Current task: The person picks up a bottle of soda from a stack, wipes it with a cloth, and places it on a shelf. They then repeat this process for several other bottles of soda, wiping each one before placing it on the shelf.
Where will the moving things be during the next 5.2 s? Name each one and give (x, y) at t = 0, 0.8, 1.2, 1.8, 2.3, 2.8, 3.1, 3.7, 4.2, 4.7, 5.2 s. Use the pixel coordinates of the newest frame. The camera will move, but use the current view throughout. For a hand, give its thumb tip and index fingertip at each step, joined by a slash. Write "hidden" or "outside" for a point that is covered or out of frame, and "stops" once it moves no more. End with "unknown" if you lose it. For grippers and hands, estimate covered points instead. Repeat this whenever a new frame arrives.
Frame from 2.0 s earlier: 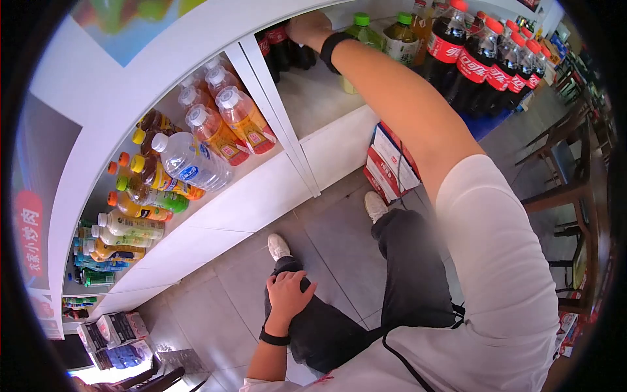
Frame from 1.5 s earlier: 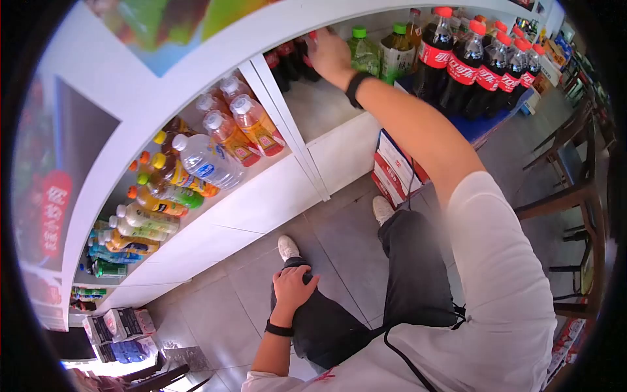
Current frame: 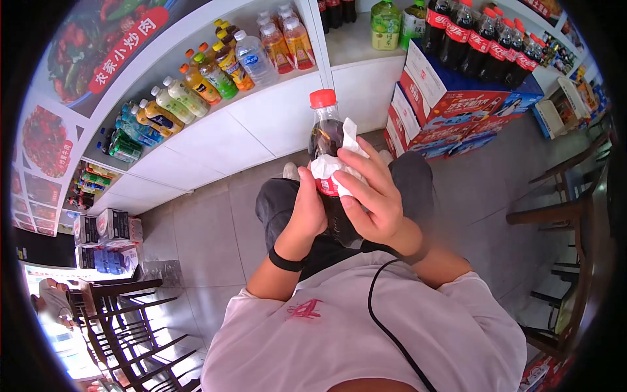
cola bottle with red cap: (328, 157) (342, 160) (347, 162) (344, 164) (341, 165) (340, 164) (343, 170) (344, 182) (331, 171) (338, 176) (335, 193)
crumpled white cloth: (335, 165) (329, 145) (323, 144) (318, 161) (315, 170) (315, 175) (322, 153) (332, 152) (318, 186) (338, 192) (337, 173)
left hand: (299, 165)/(329, 146) (326, 180)/(336, 144) (316, 173)/(339, 150) (319, 176)/(339, 159) (317, 178)/(335, 163) (317, 180)/(326, 160) (313, 174)/(334, 153) (311, 175)/(332, 153) (292, 170)/(339, 155) (288, 187)/(357, 181) (288, 187)/(361, 170)
right hand: (346, 194)/(335, 174) (339, 175)/(335, 147) (333, 176)/(335, 144) (338, 187)/(335, 162) (336, 196)/(331, 172) (337, 198)/(332, 178) (344, 176)/(342, 152) (347, 178)/(349, 152) (344, 201)/(340, 177) (357, 207)/(355, 186) (358, 185)/(361, 161)

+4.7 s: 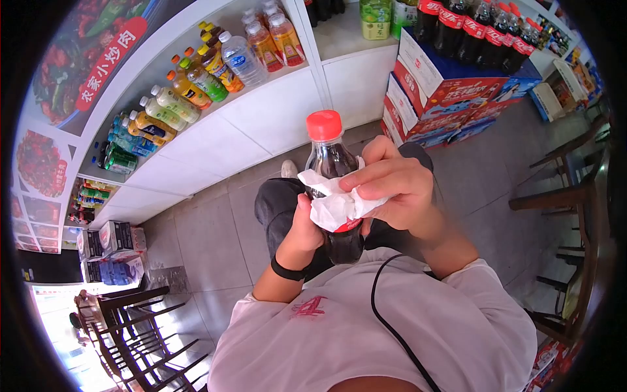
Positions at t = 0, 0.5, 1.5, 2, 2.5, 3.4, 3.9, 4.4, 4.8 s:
cola bottle with red cap: (334, 181) (331, 201) (321, 192) (329, 197) (352, 203) (336, 186) (343, 189) (338, 187) (326, 178)
crumpled white cloth: (335, 201) (332, 182) (346, 207) (342, 170) (363, 159) (362, 156) (342, 162) (356, 155) (345, 192)
left hand: (283, 195)/(355, 183) (282, 198)/(359, 172) (268, 198)/(322, 161) (284, 195)/(354, 168) (315, 190)/(350, 159) (330, 206)/(354, 173) (334, 206)/(345, 163) (317, 207)/(351, 171) (292, 196)/(335, 160)
right hand: (356, 215)/(353, 195) (355, 192)/(357, 168) (358, 222)/(356, 209) (349, 196)/(349, 167) (355, 193)/(341, 129) (365, 173)/(360, 138) (355, 180)/(354, 156) (360, 168)/(363, 138) (350, 206)/(353, 181)

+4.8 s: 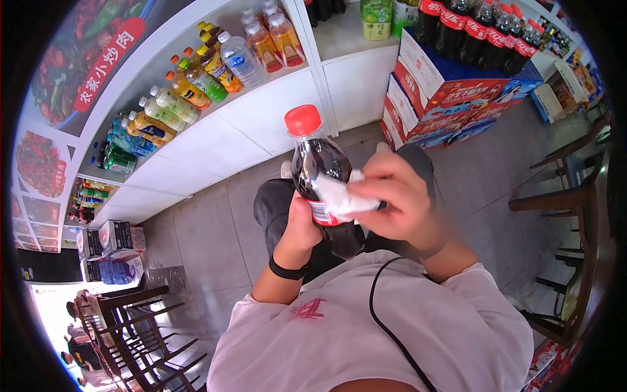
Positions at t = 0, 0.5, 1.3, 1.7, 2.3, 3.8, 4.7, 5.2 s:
cola bottle with red cap: (324, 182) (329, 186) (355, 180) (341, 181) (342, 186) (337, 166) (332, 162) (325, 172)
crumpled white cloth: (343, 197) (367, 185) (389, 153) (374, 152) (368, 164) (354, 146) (351, 146) (365, 164)
left hand: (290, 200)/(334, 163) (297, 207)/(330, 161) (371, 207)/(355, 159) (334, 197)/(341, 162) (319, 203)/(342, 169) (346, 193)/(338, 147) (354, 196)/(314, 142) (317, 200)/(326, 154)
right hand: (348, 211)/(351, 186) (358, 212)/(367, 183) (374, 154)/(364, 112) (373, 146)/(339, 131) (374, 155)/(333, 150) (353, 163)/(355, 141) (351, 168)/(350, 146) (353, 169)/(357, 144)

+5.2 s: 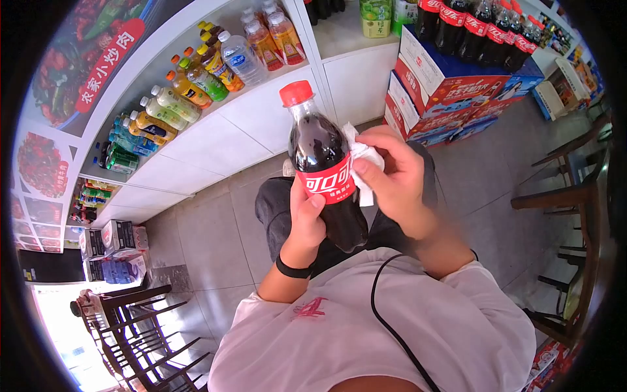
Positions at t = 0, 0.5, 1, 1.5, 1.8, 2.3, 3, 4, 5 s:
cola bottle with red cap: (324, 169) (327, 172) (324, 149) (314, 164) (321, 168) (272, 158) (294, 155) (305, 120) (342, 11)
crumpled white cloth: (364, 160) (361, 169) (361, 156) (353, 165) (356, 162) (342, 191) (344, 198) (355, 184) (353, 39)
left hand: (317, 197)/(326, 150) (312, 196)/(331, 158) (316, 165)/(321, 140) (299, 182)/(324, 147) (311, 190)/(337, 151) (253, 170)/(279, 134) (320, 172)/(305, 140) (339, 151)/(286, 115) (306, 176)/(302, 162)
right hand: (353, 166)/(356, 141) (363, 165)/(347, 136) (347, 153)/(353, 125) (342, 161)/(331, 142) (348, 146)/(340, 144) (332, 195)/(338, 182) (347, 159)/(321, 163) (350, 158)/(340, 161) (336, 24)/(347, 18)

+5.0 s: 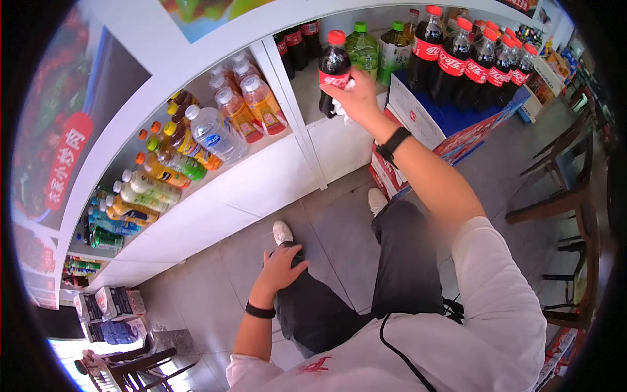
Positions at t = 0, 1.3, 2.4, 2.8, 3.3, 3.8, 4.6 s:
cola bottle with red cap: (333, 75) (283, 49) (288, 57) stops
crumpled white cloth: (343, 104) (288, 78) (314, 89) (367, 109) (396, 82) (423, 58) (386, 80)
cola bottle with red cap: (425, 49) (425, 49) (425, 49) (425, 49) (425, 49) (424, 52) (373, 65)
left hand: (306, 264)/(299, 247) (305, 250)/(300, 246) (307, 245)/(303, 244) (303, 251)/(298, 252) stops
right hand: (323, 88)/(334, 76) (275, 66)/(286, 46) (306, 70)/(302, 64) (354, 83)/(353, 78) (453, 17)/outside (418, 29)/(438, 16) (369, 56)/(382, 32)

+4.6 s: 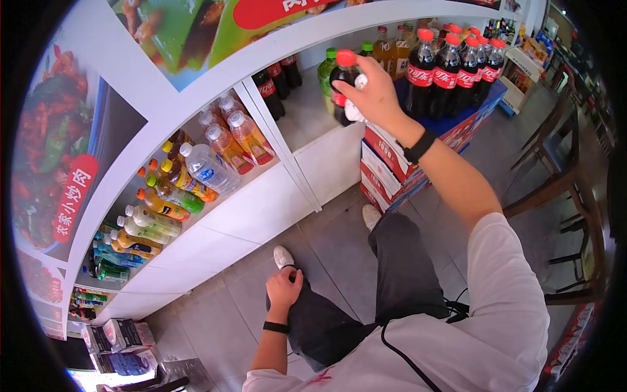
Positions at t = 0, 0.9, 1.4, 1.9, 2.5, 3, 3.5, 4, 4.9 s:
crumpled white cloth: (356, 103) (307, 109) (297, 118) (295, 98) (296, 91) (307, 116) (426, 80) (348, 100) (289, 75)
cola bottle with red cap: (344, 90) (299, 81) (286, 84) (289, 67) (286, 63) (290, 70) (290, 70) (290, 70) hidden
cola bottle with red cap: (420, 74) (420, 74) (420, 74) (420, 74) (420, 74) (420, 74) (416, 74) (327, 108) (286, 86)
right hand: (338, 83)/(348, 58) (295, 93)/(306, 67) (286, 101)/(301, 87) (286, 78)/(298, 64) (284, 74)/(293, 61) (298, 98)/(299, 91) (410, 45)/(425, 27) (334, 81)/(338, 61) (268, 62)/(274, 46)

